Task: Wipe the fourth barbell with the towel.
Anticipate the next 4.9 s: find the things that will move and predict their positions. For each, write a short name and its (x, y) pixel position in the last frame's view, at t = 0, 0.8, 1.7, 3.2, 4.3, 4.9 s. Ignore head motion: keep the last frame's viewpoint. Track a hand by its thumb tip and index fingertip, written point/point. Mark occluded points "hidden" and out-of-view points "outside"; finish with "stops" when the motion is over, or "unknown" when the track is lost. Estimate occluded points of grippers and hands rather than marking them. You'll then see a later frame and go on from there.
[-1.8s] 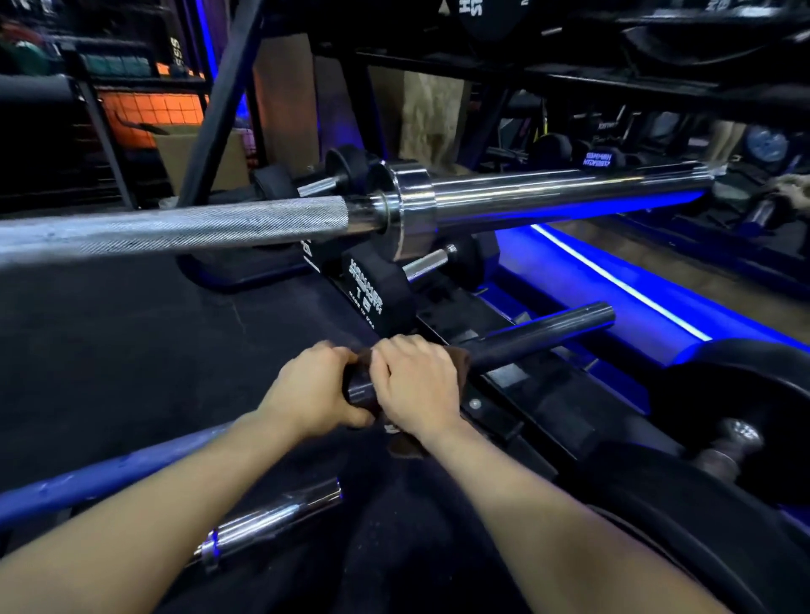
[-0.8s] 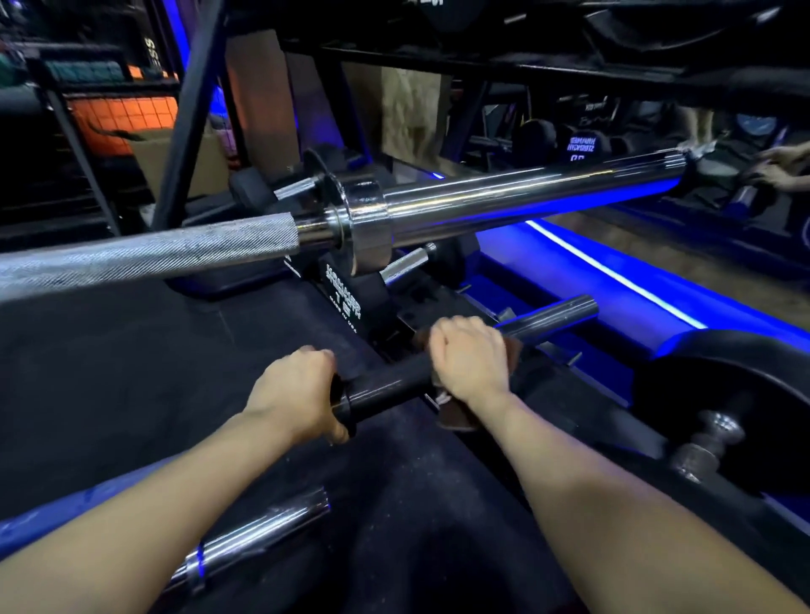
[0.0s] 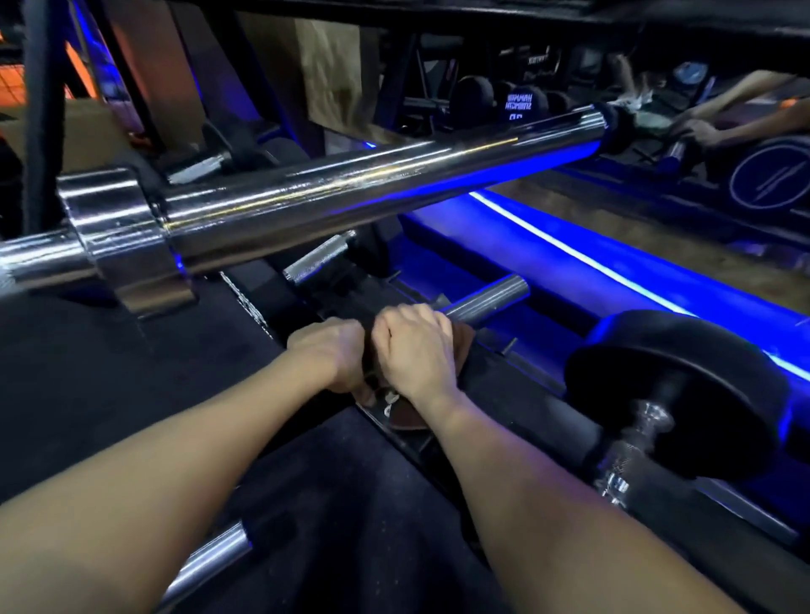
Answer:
brown towel: (430, 373) (484, 329) (363, 403) (314, 415) (324, 424) (384, 374)
left hand: (379, 404)/(356, 359) (375, 405)/(356, 365) (255, 465)/(231, 388) (234, 480)/(211, 403) (229, 496)/(203, 450) (346, 411)/(322, 370)
right hand: (384, 321)/(387, 337) (500, 268)/(518, 259) (279, 368)/(285, 357) (213, 404)/(235, 418) (288, 379)/(303, 384) (355, 335)/(364, 346)

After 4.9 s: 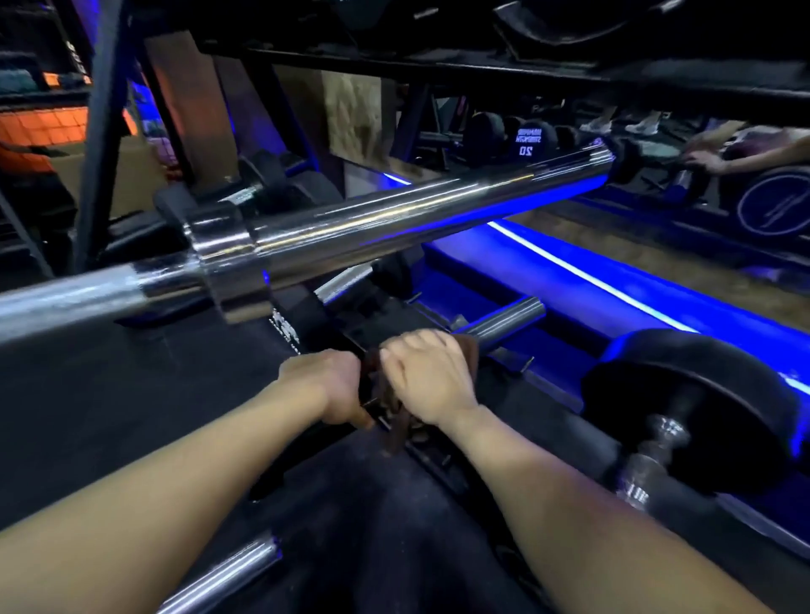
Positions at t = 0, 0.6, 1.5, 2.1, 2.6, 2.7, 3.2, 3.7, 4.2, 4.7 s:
brown towel: (411, 386) (499, 343) (382, 425) (350, 427) (338, 458) (333, 480) (225, 590) outside (348, 536) (370, 521)
left hand: (377, 420)/(354, 382) (393, 407)/(367, 380) (338, 403)/(346, 370) (334, 413)/(347, 440) (257, 526)/(272, 459) (225, 517)/(252, 481) (216, 424)/(219, 448) (289, 535)/(303, 589) (241, 369)/(347, 429) (290, 491)/(274, 458)
right hand: (386, 349)/(392, 361) (519, 286)/(544, 282) (386, 392)/(380, 361) (388, 395)/(356, 361) (368, 401)/(363, 389) (371, 411)/(364, 414) (276, 506)/(315, 431) (346, 454)/(351, 401) (435, 401)/(395, 445) (420, 481)/(410, 431)

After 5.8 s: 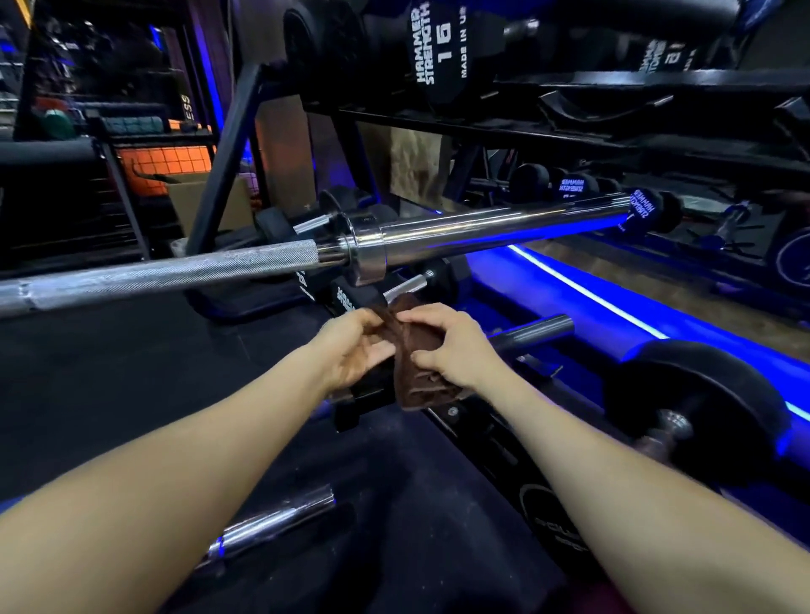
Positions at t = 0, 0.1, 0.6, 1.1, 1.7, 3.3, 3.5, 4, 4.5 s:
brown towel: (418, 358) (396, 357) (355, 380) (448, 359) (430, 360) (544, 336) (521, 345) (440, 361) (368, 379)
left hand: (384, 325)/(391, 319) (358, 341)/(365, 341) (350, 420)/(337, 396) (351, 420)/(339, 403) (348, 426)/(333, 405) (453, 379)/(436, 349) (453, 379)/(438, 346) (376, 390)/(359, 365) (352, 417)/(344, 367)
right hand: (416, 359)/(398, 317) (396, 368)/(379, 325) (343, 366)/(340, 362) (439, 342)/(444, 346) (428, 347)/(424, 336) (531, 334)/(564, 325) (511, 345)/(542, 331) (429, 358)/(435, 343) (351, 374)/(350, 361)

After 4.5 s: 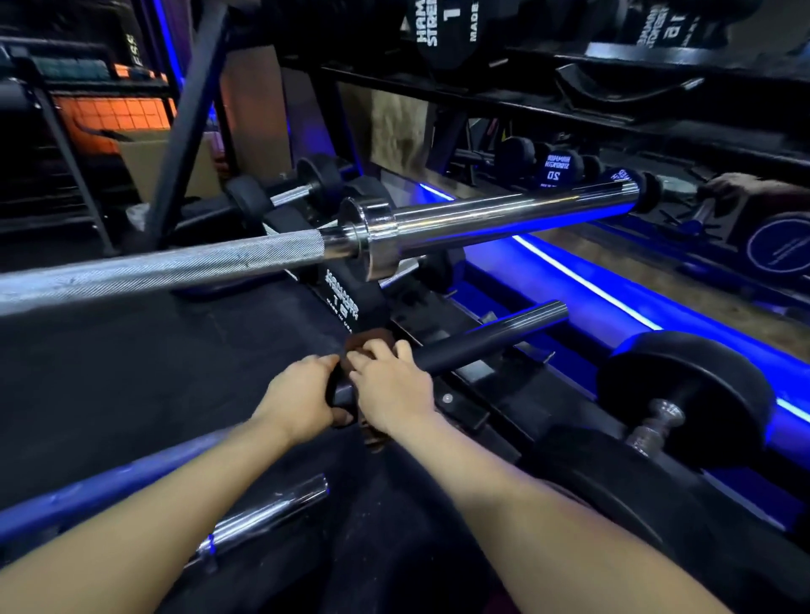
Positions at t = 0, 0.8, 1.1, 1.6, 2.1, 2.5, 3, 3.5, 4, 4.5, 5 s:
brown towel: (368, 373) (358, 376) (437, 353) (424, 355) (512, 326) (517, 326) (430, 360) (382, 403) (327, 432) (342, 402) (382, 461)
left hand: (353, 414)/(341, 359) (346, 408)/(340, 367) (341, 411)/(334, 383) (383, 381)/(363, 351) (437, 373)/(426, 345) (439, 372)/(433, 335) (386, 382)/(388, 349) (347, 410)/(339, 367) (269, 433)/(255, 385) (296, 399)/(294, 363) (325, 393)/(336, 369)
right hand: (351, 369)/(348, 354) (352, 370)/(351, 356) (437, 331)/(430, 325) (423, 342)/(422, 317) (509, 298)/(541, 287) (517, 307)/(562, 308) (440, 344)/(440, 322) (396, 392)/(394, 375) (332, 403)/(329, 376) (351, 375)/(339, 343) (386, 428)/(375, 399)

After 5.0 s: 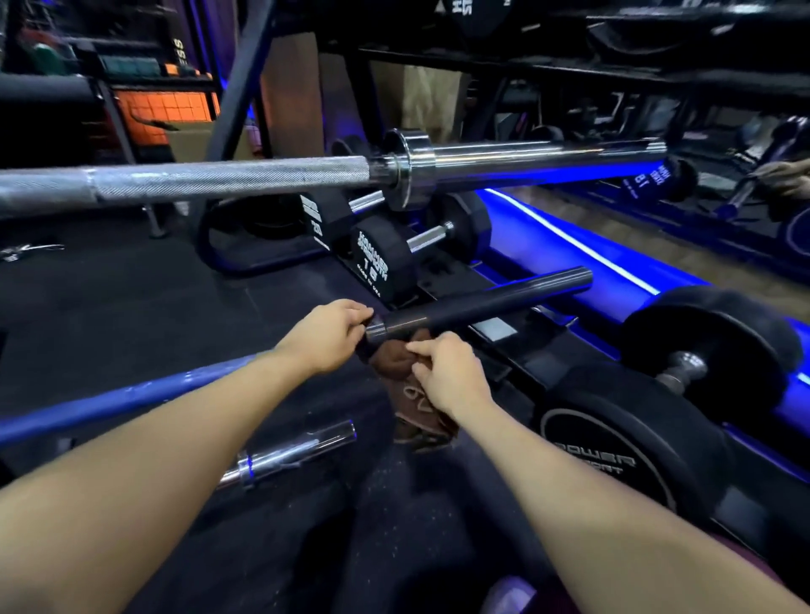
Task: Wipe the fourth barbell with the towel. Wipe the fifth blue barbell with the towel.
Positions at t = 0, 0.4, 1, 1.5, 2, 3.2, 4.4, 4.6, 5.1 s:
brown towel: (410, 390) (381, 337) (392, 353) (395, 357) (399, 396) (393, 387) (329, 332) (322, 343) (309, 344)
left hand: (359, 326)/(369, 309) (356, 307)/(361, 313) (372, 312)/(371, 307) (365, 301)/(365, 304) (366, 316)/(363, 307) (369, 321)/(357, 302) (254, 354)/(249, 322) (243, 381)/(244, 348) (242, 374)/(242, 359)
right hand: (415, 359)/(405, 336) (370, 350)/(382, 301) (387, 334)/(389, 304) (387, 335)/(394, 308) (380, 381)/(384, 355) (390, 371)/(391, 355) (330, 323)/(329, 299) (322, 362)/(332, 334) (332, 375)/(327, 348)

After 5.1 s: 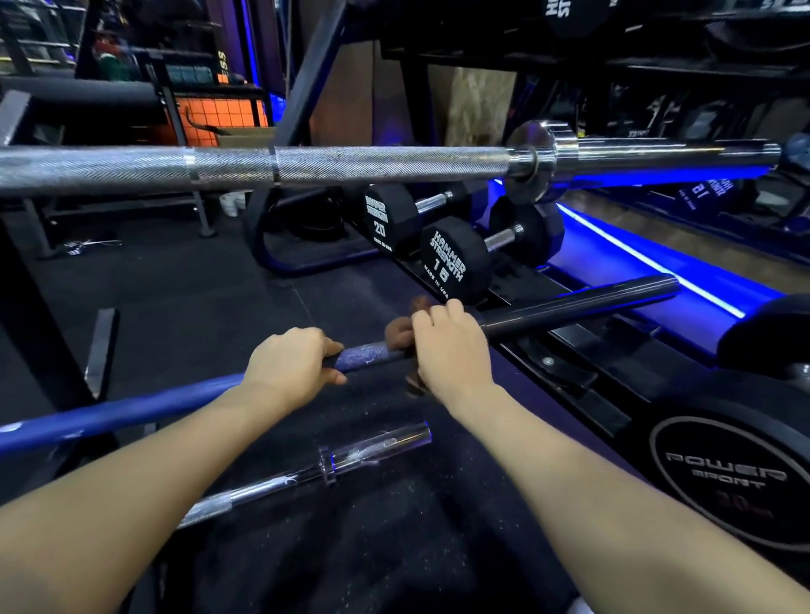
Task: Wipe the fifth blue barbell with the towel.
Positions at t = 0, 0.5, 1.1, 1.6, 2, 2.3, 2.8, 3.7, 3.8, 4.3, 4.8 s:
brown towel: (410, 339) (418, 332) (425, 333) (436, 344) (422, 343) (365, 364) (322, 384) (331, 369) (337, 360) (281, 376) (280, 378)
left hand: (347, 366)/(343, 352) (345, 369)/(339, 354) (345, 367)/(339, 354) (347, 364)/(342, 351) (348, 364)/(346, 343) (335, 370)/(331, 351) (268, 378)/(274, 356) (336, 370)/(312, 325) (374, 369)/(327, 313) (303, 400)/(296, 350) (300, 395)/(290, 346)
right hand: (432, 371)/(429, 344) (436, 320)/(430, 310) (388, 321)/(413, 312) (376, 317)/(396, 324) (399, 314)/(413, 314) (334, 328)/(349, 331) (265, 336)/(285, 356) (324, 297)/(310, 301) (360, 305)/(342, 300) (379, 337)/(375, 338) (379, 339)/(376, 332)

